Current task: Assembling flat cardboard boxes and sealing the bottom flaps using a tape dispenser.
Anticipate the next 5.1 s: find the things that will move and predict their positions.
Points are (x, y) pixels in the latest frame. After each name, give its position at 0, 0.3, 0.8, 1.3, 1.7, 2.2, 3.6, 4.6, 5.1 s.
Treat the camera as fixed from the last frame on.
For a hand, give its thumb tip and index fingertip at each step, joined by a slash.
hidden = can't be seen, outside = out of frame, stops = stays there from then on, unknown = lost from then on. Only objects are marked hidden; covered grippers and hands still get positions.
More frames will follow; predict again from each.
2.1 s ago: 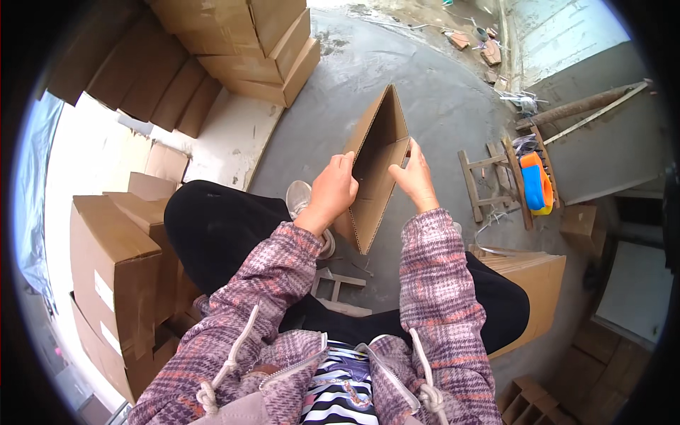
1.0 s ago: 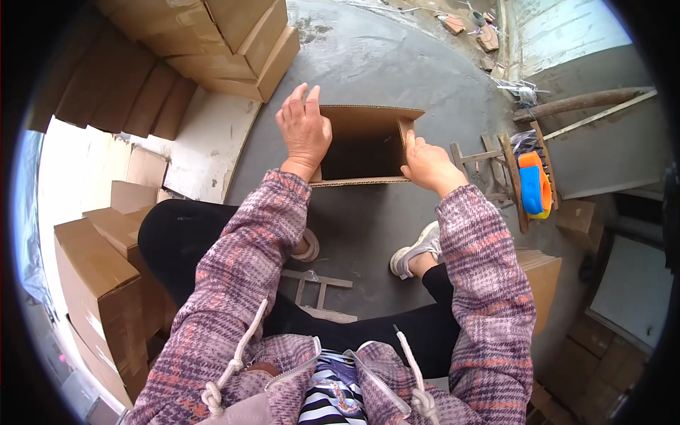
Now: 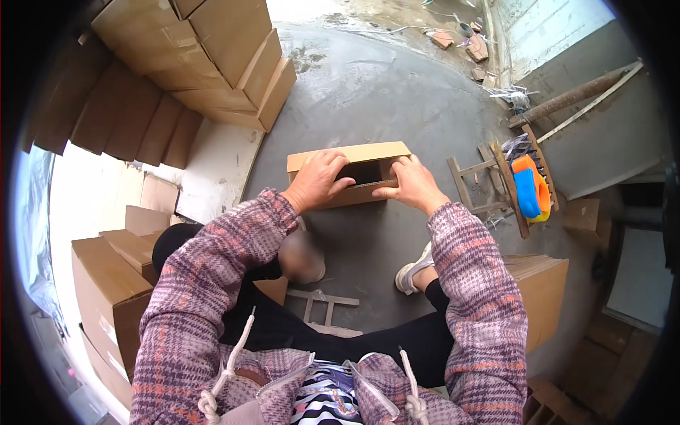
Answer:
brown cardboard box: (351, 175) (349, 174) (351, 176) (367, 201) (375, 206) (371, 207) hidden (372, 210) (372, 210)
blue and orange tape dispenser: (530, 190) (530, 190) (530, 190) (530, 190) (530, 190) (530, 190) (418, 159) (399, 163) (394, 163)
left hand: (350, 182)/(348, 163) (343, 186)/(343, 170) (327, 179)/(298, 149) (352, 227)/(318, 211) (361, 267)/(360, 231) (374, 269)/(377, 227) unknown
right hand: (377, 196)/(394, 172) (380, 180)/(415, 162) (386, 173)/(404, 146) (395, 156)/(399, 140) (400, 158)/(407, 149) (379, 153)/(389, 150) (427, 152)/(424, 159) (389, 152)/(401, 162) (382, 151)/(398, 163)

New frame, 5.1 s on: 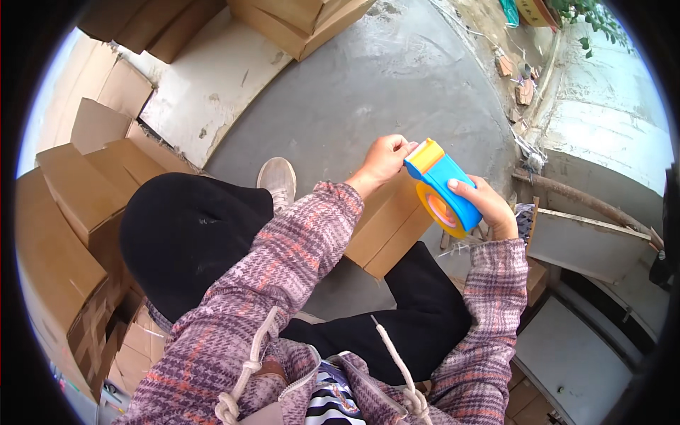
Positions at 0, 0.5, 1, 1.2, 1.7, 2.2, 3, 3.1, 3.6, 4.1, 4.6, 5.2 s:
brown cardboard box: (385, 218) (385, 218) (385, 218) (385, 218) (385, 218) (383, 206) (380, 202) (379, 201) (387, 202) stops
blue and orange tape dispenser: (442, 188) (448, 194) (449, 194) (451, 200) (447, 198) (445, 198) (438, 194) (438, 195) (457, 239) (438, 228) (437, 244) (412, 213)
left hand: (416, 144)/(411, 157) (399, 148)/(397, 160) (405, 146)/(403, 154) (406, 150)/(404, 159) (410, 157)/(401, 162) (388, 174)/(384, 169) (391, 249)/(403, 241) (391, 249)/(402, 241) (391, 248)/(400, 241) (401, 246)/(430, 202) (396, 242)/(423, 196) (397, 242)/(426, 203)
right hand: (451, 182)/(446, 190) (451, 183)/(451, 194) (456, 179)/(453, 194) (456, 184)/(455, 197) (452, 187)/(450, 199) (450, 185)/(449, 199) (440, 176)/(436, 196) (439, 177)/(435, 195) (460, 232)/(456, 242) (447, 230)/(438, 231) (446, 246)/(440, 243) (414, 205)/(413, 206)

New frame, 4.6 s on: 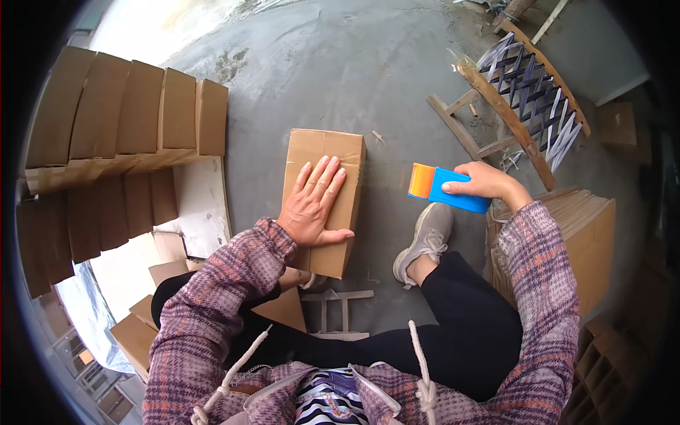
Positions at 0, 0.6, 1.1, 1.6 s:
blue and orange tape dispenser: (448, 188) (400, 177) (411, 126) (397, 137)
left hand: (352, 233)/(341, 169) (353, 232)/(348, 173) (339, 199)/(324, 157) (321, 166)/(318, 157)
right hand: (440, 188)/(454, 182) (374, 174)/(394, 170) (398, 127)/(423, 135) (379, 141)/(404, 150)

